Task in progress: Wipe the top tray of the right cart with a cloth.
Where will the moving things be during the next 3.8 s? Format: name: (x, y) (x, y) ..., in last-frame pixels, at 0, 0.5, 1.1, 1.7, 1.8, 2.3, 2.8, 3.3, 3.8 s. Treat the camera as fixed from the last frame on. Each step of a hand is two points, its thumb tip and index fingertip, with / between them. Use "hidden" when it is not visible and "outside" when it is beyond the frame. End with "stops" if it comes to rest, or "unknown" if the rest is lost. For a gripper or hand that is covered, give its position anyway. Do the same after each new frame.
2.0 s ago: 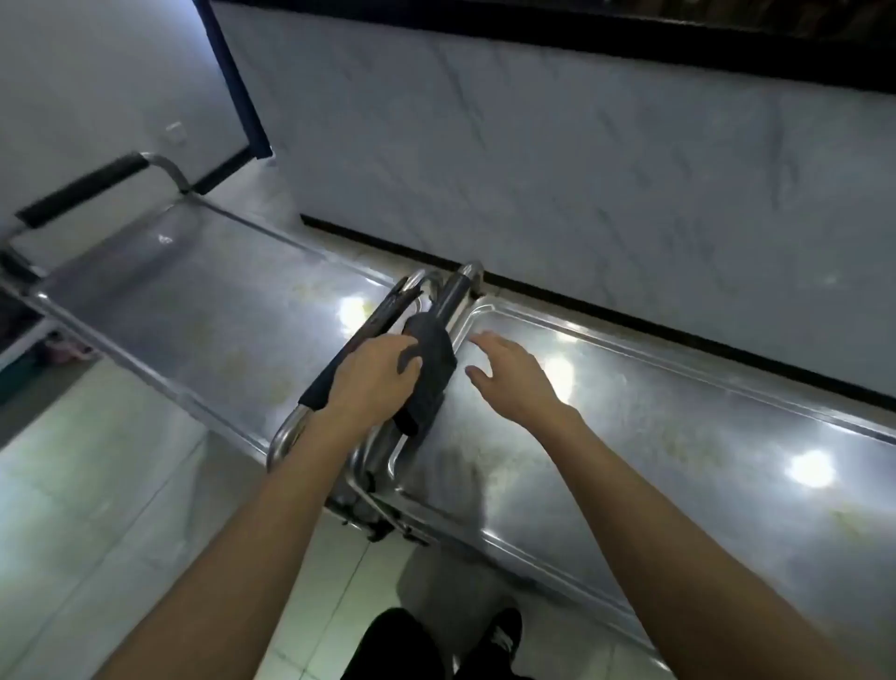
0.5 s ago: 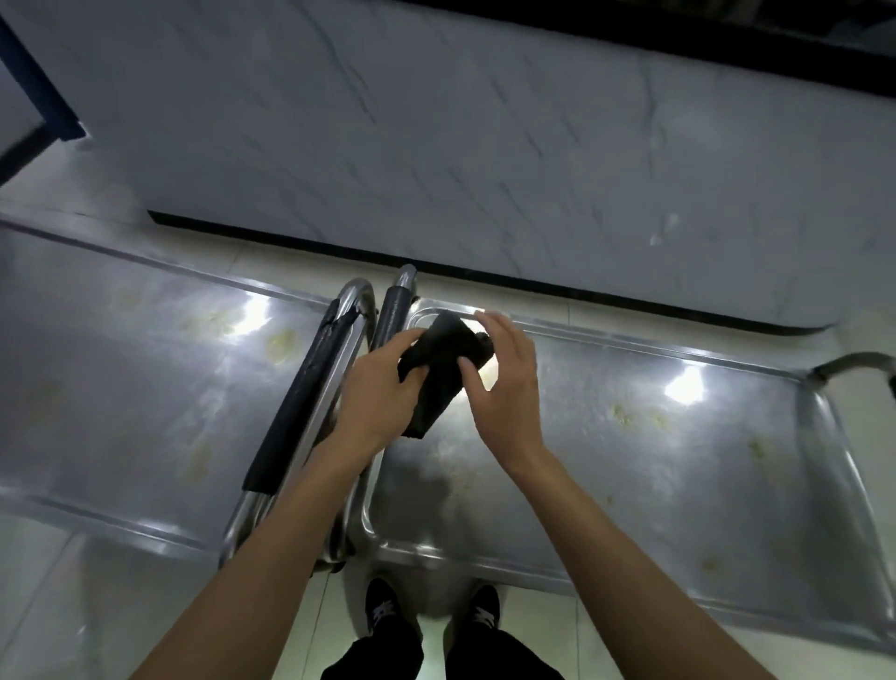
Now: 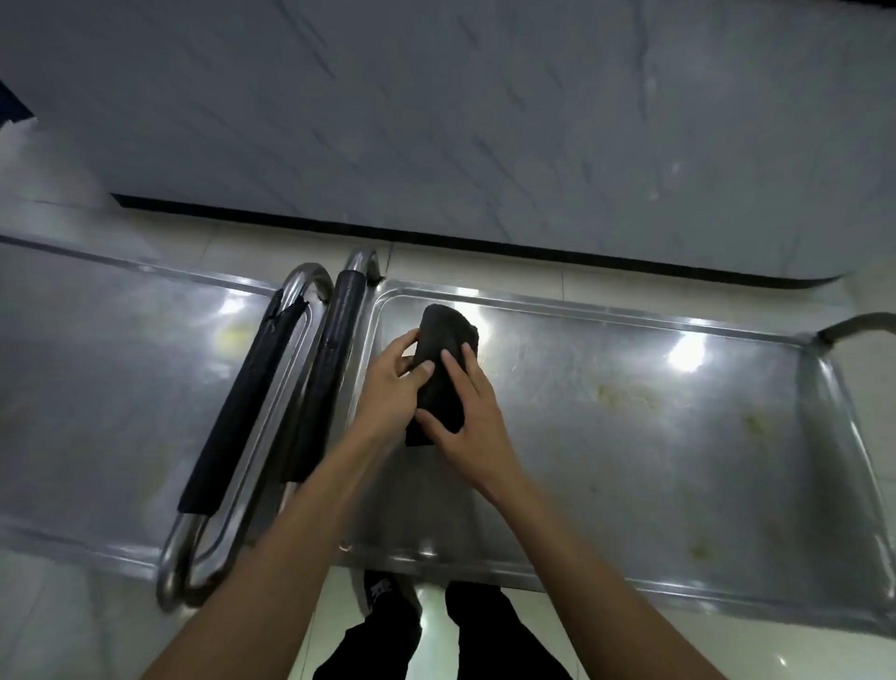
folded black cloth: (442, 373) (433, 324) (409, 334) (419, 334) (438, 335) (579, 354) (625, 366) (550, 344) (439, 354)
left hand: (426, 363)/(424, 328) (410, 328)/(411, 300) (381, 380)/(380, 361) (390, 396)/(372, 357) (395, 395)/(374, 358) (524, 369)/(520, 345) (535, 380)/(526, 358) (500, 364)/(495, 345) (388, 387)/(381, 365)
right hand: (418, 412)/(444, 350) (440, 355)/(442, 313) (397, 344)/(390, 316) (406, 346)/(403, 318) (426, 349)/(424, 320) (565, 360)/(569, 332) (611, 368)/(611, 343) (535, 347)/(534, 321) (424, 365)/(420, 336)

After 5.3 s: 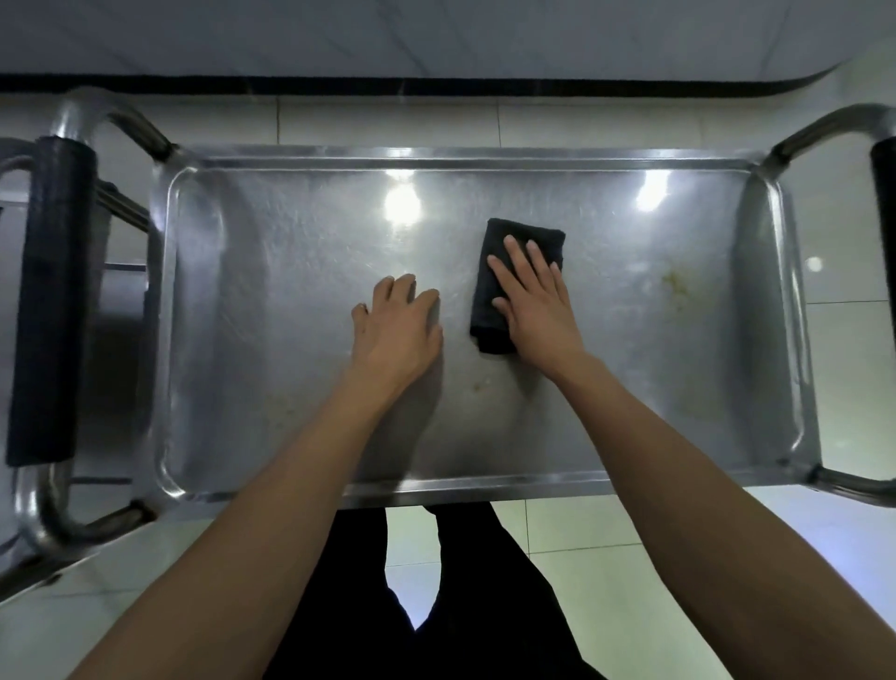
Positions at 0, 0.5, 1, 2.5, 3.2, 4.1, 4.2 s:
folded black cloth: (517, 286) (509, 322) (381, 330) (485, 353) (518, 397) (274, 399) (251, 399)
left hand: (433, 322)/(429, 296) (428, 339)/(423, 300) (265, 378)/(254, 352) (399, 379)/(400, 352) (427, 405)/(431, 371) (185, 461)/(169, 423) (172, 462)/(158, 424)
right hand: (500, 298)/(498, 255) (491, 336)/(486, 294) (361, 349)/(355, 305) (468, 367)/(465, 323) (500, 412)/(495, 369) (258, 423)/(241, 382) (236, 425)/(216, 384)

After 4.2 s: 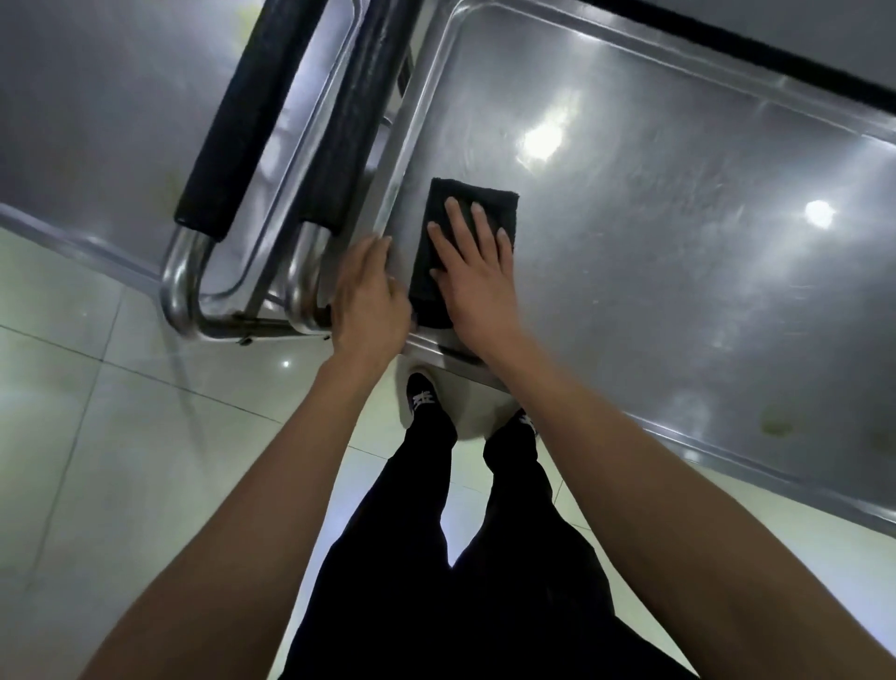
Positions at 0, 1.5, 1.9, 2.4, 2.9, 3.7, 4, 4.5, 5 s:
folded black cloth: (463, 254) (658, 374) (724, 372) (767, 310) (812, 241) (877, 187) outside outside outside
left hand: (383, 281)/(380, 241) (594, 347)/(601, 317) (663, 353)/(668, 323) (708, 313)/(712, 282) (743, 239)/(746, 215) (793, 211)/(786, 186) (872, 225)/(873, 194) outside outside/(889, 216)
right hand: (441, 272)/(438, 226) (633, 387)/(643, 339) (701, 381)/(712, 332) (744, 320)/(753, 270) (791, 248)/(819, 201) (860, 181)/(880, 135) outside outside outside

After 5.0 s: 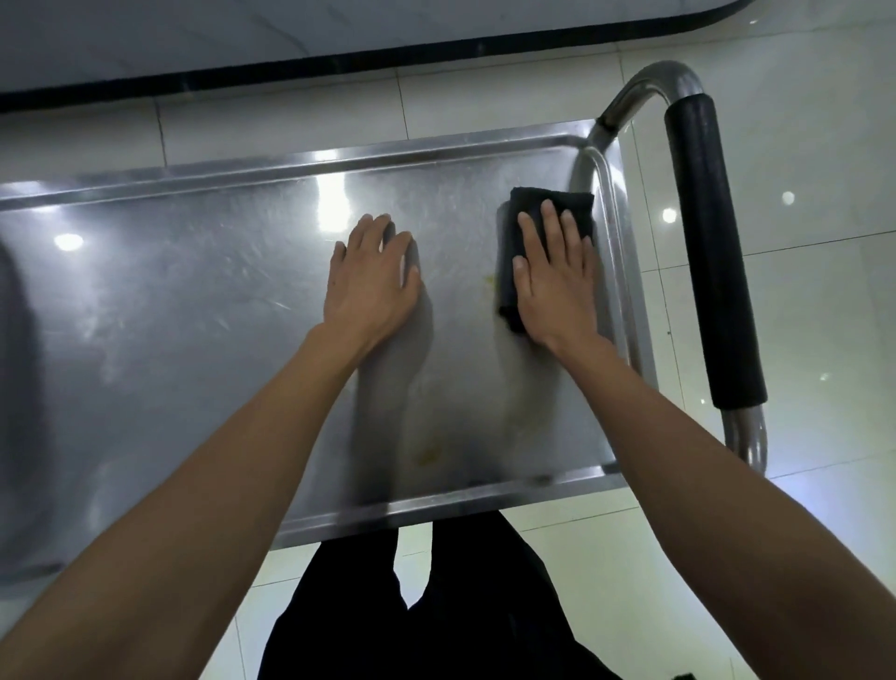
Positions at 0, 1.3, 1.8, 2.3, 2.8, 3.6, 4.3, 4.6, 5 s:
folded black cloth: (546, 259) (439, 329) (590, 314) (592, 378) (456, 410) (425, 478) (604, 460) stops
left hand: (409, 265)/(401, 242) (367, 354)/(367, 321) (459, 355)/(458, 325) (445, 362)/(443, 338) (319, 450)/(321, 428) (348, 482)/(348, 448) (507, 474)/(520, 434) (513, 477)/(525, 443) (511, 442)/(517, 416)
right hand: (524, 258)/(532, 214) (418, 337)/(418, 289) (574, 315)/(582, 270) (567, 379)/(579, 333) (427, 416)/(433, 368) (404, 489)/(404, 441) (584, 462)/(596, 418) (581, 463)/(594, 418) (577, 454)/(588, 408)

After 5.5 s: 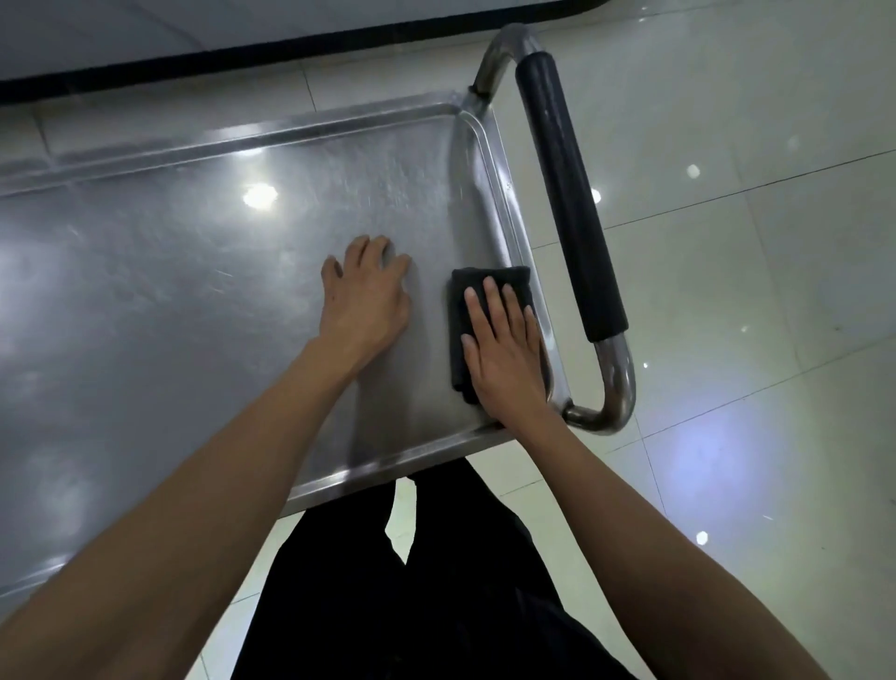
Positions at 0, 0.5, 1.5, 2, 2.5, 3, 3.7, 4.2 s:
folded black cloth: (494, 334) (468, 207) (452, 198) (489, 363) (422, 207) (388, 145) (456, 379) (424, 377)
left hand: (396, 293)/(398, 264) (419, 294)/(404, 249) (416, 304)/(393, 245) (408, 301)/(378, 239) (386, 302)/(347, 247) (378, 308)/(344, 253) (362, 323)/(333, 271) (278, 347)/(264, 301)
right hand: (473, 335)/(478, 290) (446, 205)/(452, 162) (431, 203)/(431, 156) (467, 390)/(457, 341) (394, 213)/(395, 167) (361, 154)/(359, 103) (436, 403)/(426, 354) (398, 384)/(400, 337)

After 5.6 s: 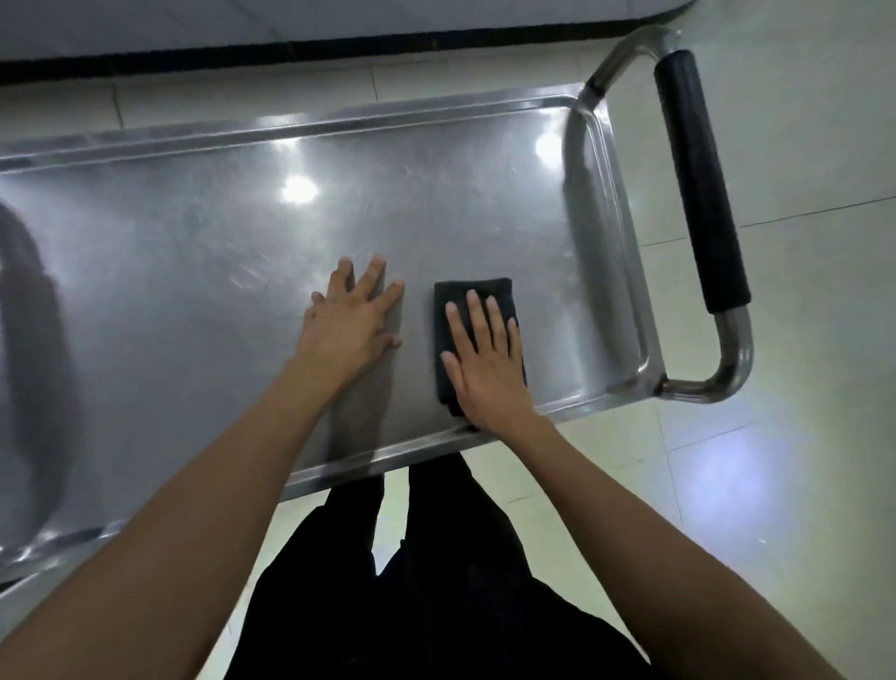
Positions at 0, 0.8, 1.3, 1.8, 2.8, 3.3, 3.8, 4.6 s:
folded black cloth: (479, 348) (457, 351) (389, 159) (380, 204) (370, 371) (309, 182) (300, 237) (317, 455)
left hand: (397, 337)/(395, 278) (371, 337)/(355, 286) (370, 334)/(353, 284) (328, 347)/(308, 290) (287, 361)/(261, 317) (269, 365)/(259, 317) (246, 379)/(244, 323) (220, 390)/(192, 320)
right hand: (451, 352)/(460, 304) (430, 354)/(437, 308) (358, 162)/(359, 114) (347, 207)/(351, 156) (337, 374)/(348, 324) (271, 185)/(277, 135) (264, 246)/(269, 192) (285, 464)/(294, 411)

